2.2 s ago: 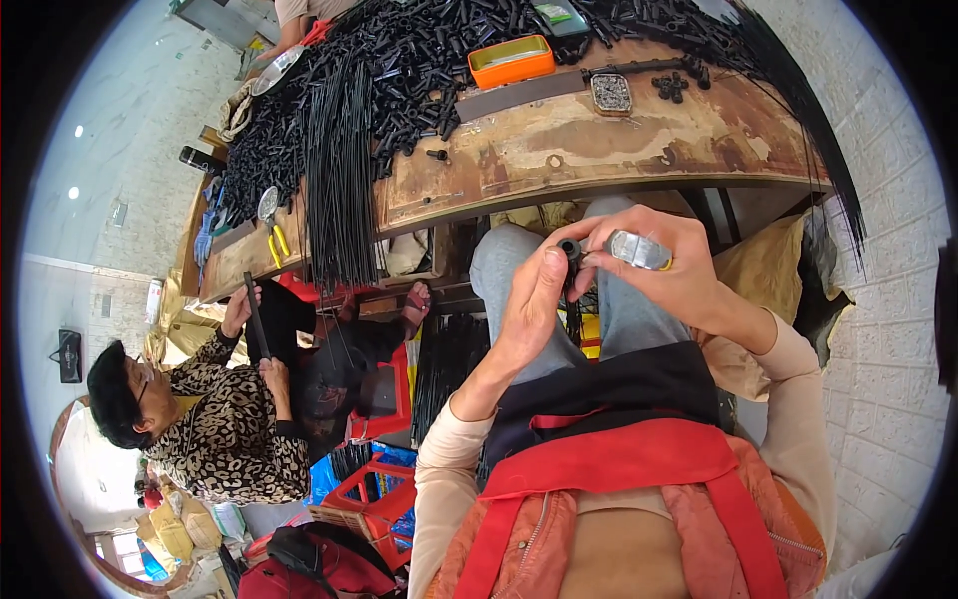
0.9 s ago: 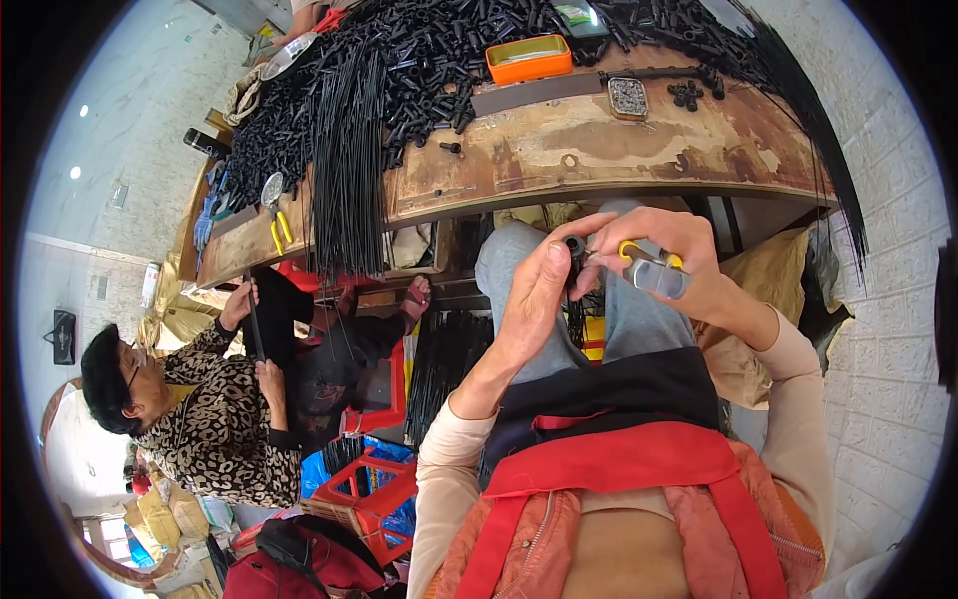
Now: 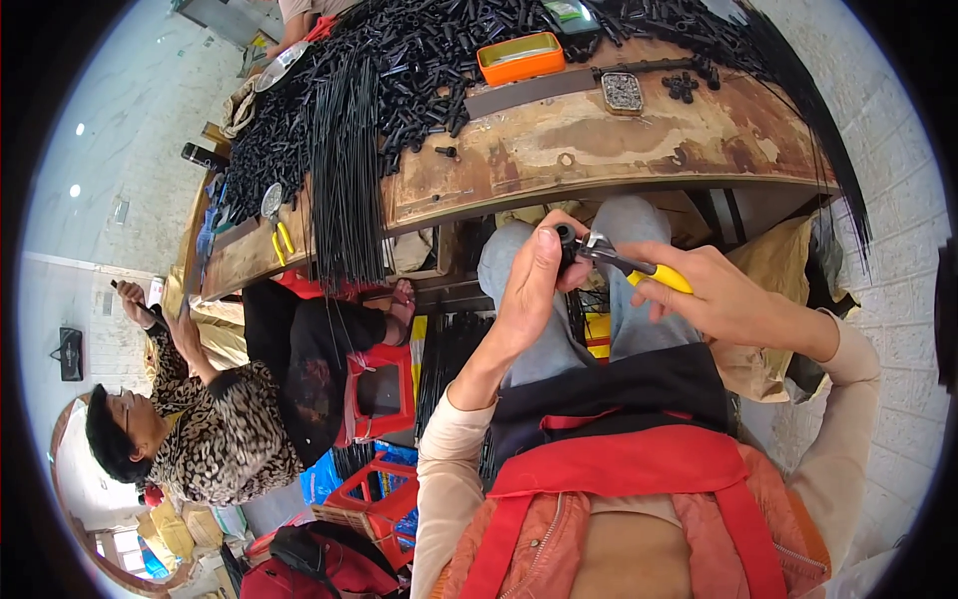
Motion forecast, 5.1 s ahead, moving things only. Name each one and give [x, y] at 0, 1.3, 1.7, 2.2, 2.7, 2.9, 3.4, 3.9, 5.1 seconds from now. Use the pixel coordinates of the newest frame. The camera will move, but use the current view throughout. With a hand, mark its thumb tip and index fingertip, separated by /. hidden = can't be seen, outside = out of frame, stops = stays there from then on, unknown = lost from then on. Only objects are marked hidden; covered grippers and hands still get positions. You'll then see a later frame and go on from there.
yellow-handled pliers: [632, 265] [708, 184] [691, 130] stops
black umbrella rib assembly with hub: [570, 273] [443, 263] [428, 353] hidden hidden hidden hidden hidden hidden
bundle of black umbrella ribs: hidden hidden hidden hidden [798, 105] [823, 106] [806, 63] [807, 26] [442, 35]
left hand: [545, 228]/[585, 250] [201, 188]/[262, 120] [410, 286]/[449, 300] [463, 293]/[464, 284] [505, 243]/[509, 237] [529, 243]/[535, 237] [532, 270]/[542, 260] [542, 276]/[552, 264] [469, 105]/[473, 127]
right hand: [639, 289]/[616, 250] [692, 202]/[688, 178] [704, 133]/[703, 110] [727, 129]/[724, 119] [792, 110]/[796, 109] [809, 93]/[813, 96] [804, 65]/[803, 67] [786, 18]/[798, 29] outside

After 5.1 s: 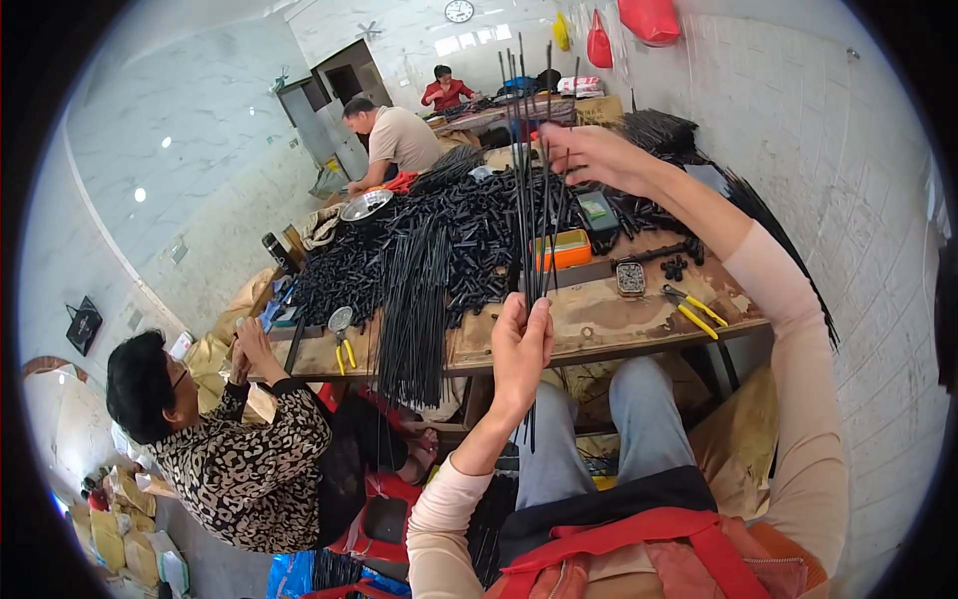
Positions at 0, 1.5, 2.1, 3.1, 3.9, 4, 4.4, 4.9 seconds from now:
bundle of black umbrella ribs: [531, 247] [522, 272] [520, 278] [579, 304] [572, 335] [568, 344] [563, 323] [553, 319]
left hand: [542, 301]/[542, 317] [534, 323]/[539, 332] [539, 325]/[545, 332] [578, 309]/[599, 311] [545, 303]/[582, 313] [540, 289]/[572, 299] [549, 343]/[554, 334] [536, 325]/[536, 312]
right hand: [548, 147]/[540, 157] [535, 140]/[519, 174] [539, 142]/[522, 173] [570, 235]/[548, 244] [584, 383]/[577, 378] [579, 389]/[569, 387] [566, 359]/[555, 354] [553, 310]/[544, 302]

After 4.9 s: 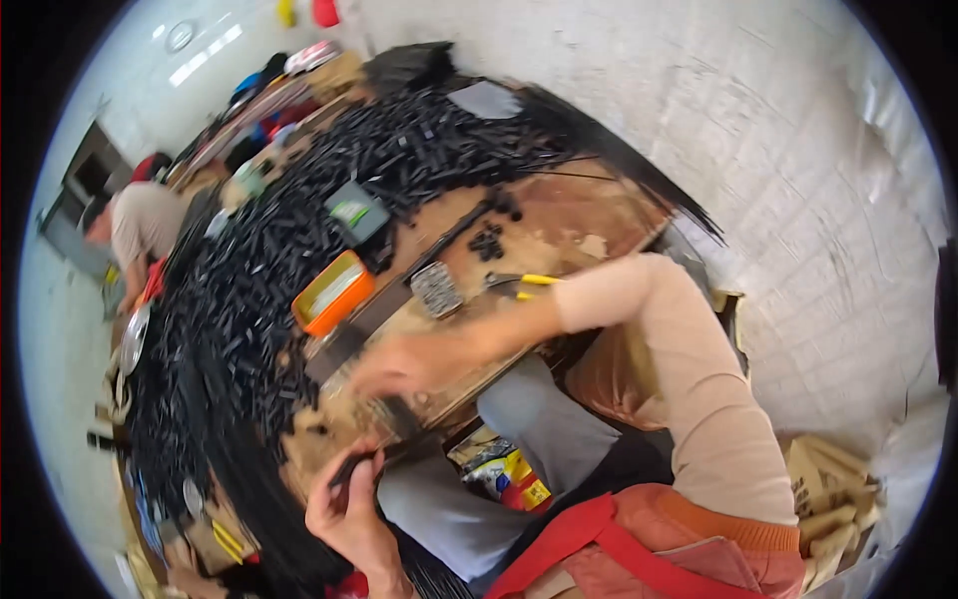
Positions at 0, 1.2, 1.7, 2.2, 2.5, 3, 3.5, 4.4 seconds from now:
bundle of black umbrella ribs: [382, 437] [376, 429] [369, 425] [366, 425] [364, 428] [382, 403] [399, 379] hidden
thin silver wire: hidden hidden [373, 403] [355, 421] [366, 399] [367, 396] [440, 407] hidden
left hand: [367, 459]/[355, 443] [384, 427]/[376, 403] [374, 418]/[368, 393] [370, 423]/[358, 396] [364, 425]/[355, 396] [414, 440]/[380, 396] [453, 428]/[434, 377] unknown
right hand: [375, 396]/[359, 386] [433, 385]/[381, 406] [426, 386]/[370, 403] [407, 406]/[362, 404] [426, 368]/[378, 371] [370, 319]/[342, 315] [358, 265]/[358, 267] [387, 291]/[373, 294]

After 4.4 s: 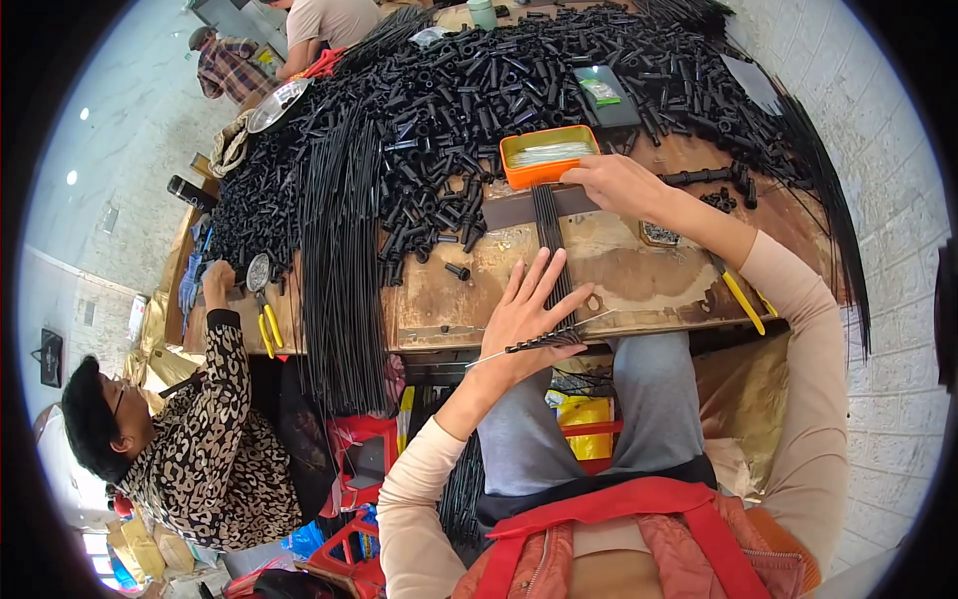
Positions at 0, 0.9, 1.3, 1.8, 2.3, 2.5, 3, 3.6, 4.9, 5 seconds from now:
bundle of black umbrella ribs: hidden [555, 277] [558, 276] [559, 273] [561, 307] [565, 322] [565, 325] [568, 322] [586, 309] [469, 330]
thin silver wire: hidden [545, 336] [550, 334] [561, 339] [575, 422] [555, 452] [548, 458] [562, 449] hidden hidden
thin silver wire: hidden hidden hidden hidden [541, 161] [554, 189] [552, 190] [539, 190] hidden hidden
right hand: [587, 185]/[572, 180] [588, 187]/[578, 183] [570, 184]/[564, 180] [547, 151]/[543, 144] [569, 158]/[555, 157] [593, 180]/[576, 179] [592, 185]/[577, 183] [557, 180]/[543, 167] [644, 294]/[632, 271] [618, 280]/[627, 258]

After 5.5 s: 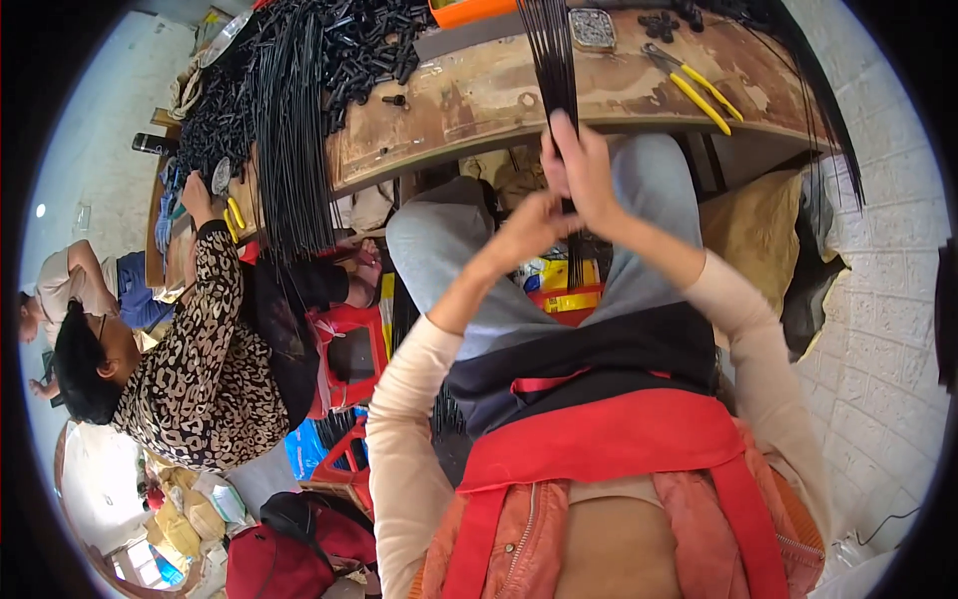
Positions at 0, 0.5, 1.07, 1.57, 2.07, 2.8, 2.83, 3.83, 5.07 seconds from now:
bundle of black umbrella ribs: [563, 135] [564, 184] [550, 177] [558, 174] [581, 288] [554, 276] [553, 277] stops
thin silver wire: hidden [552, 140] hidden hidden hidden [512, 200] [512, 200] [522, 191] [521, 197]
black plastic runner tube: hidden hidden [340, 26] [396, 56] [585, 212] [455, 194] [456, 198] [470, 200] [480, 207]
small black plastic cap: [394, 100] [394, 100] [394, 100] [396, 106] [704, 201] [422, 222] [423, 225] [435, 236] [435, 249]
left hand: [579, 226]/[581, 209] [507, 216]/[516, 205] [339, 44]/[345, 36] [412, 107]/[404, 101] [655, 194]/[661, 111] [442, 192]/[449, 183] [448, 197]/[457, 189] [463, 206]/[457, 181] [486, 227]/[482, 205]
right hand: [557, 116]/[550, 153] [551, 176]/[545, 170] [536, 177]/[536, 174] [540, 172]/[539, 169] [541, 226]/[532, 231] [529, 251]/[526, 251] [529, 251]/[526, 251] [532, 248]/[531, 252] [525, 257]/[519, 247]

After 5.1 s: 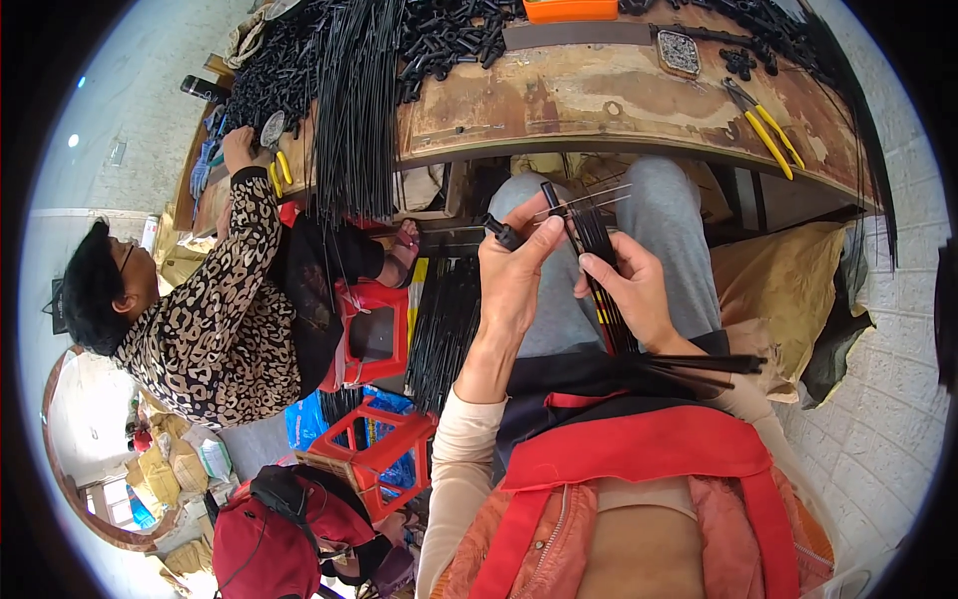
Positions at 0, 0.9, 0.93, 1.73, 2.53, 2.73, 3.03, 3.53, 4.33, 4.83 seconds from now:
black plastic runner tube: [552, 199] [562, 196] [561, 196] hidden [567, 195] [564, 200] [564, 192] [571, 194] [565, 193] [561, 190]
small black plastic cap: [501, 232] [519, 232] [519, 232] [547, 164] [544, 155] [541, 158] [549, 154] [552, 160] [548, 168] [545, 164]
left hand: [556, 220]/[553, 198] [559, 220]/[567, 202] [560, 222]/[570, 205] [582, 166]/[589, 149] [557, 176]/[547, 165] [555, 180]/[545, 165] [555, 178]/[545, 156] [562, 183]/[547, 159] [552, 209]/[540, 201] [561, 210]/[532, 166]
right hand: [587, 258]/[582, 248] [595, 245]/[581, 239] [595, 246]/[581, 239] [595, 246]/[574, 228] [595, 242]/[573, 221] [592, 242]/[571, 221] [594, 240]/[573, 222] [598, 235]/[577, 217] stops

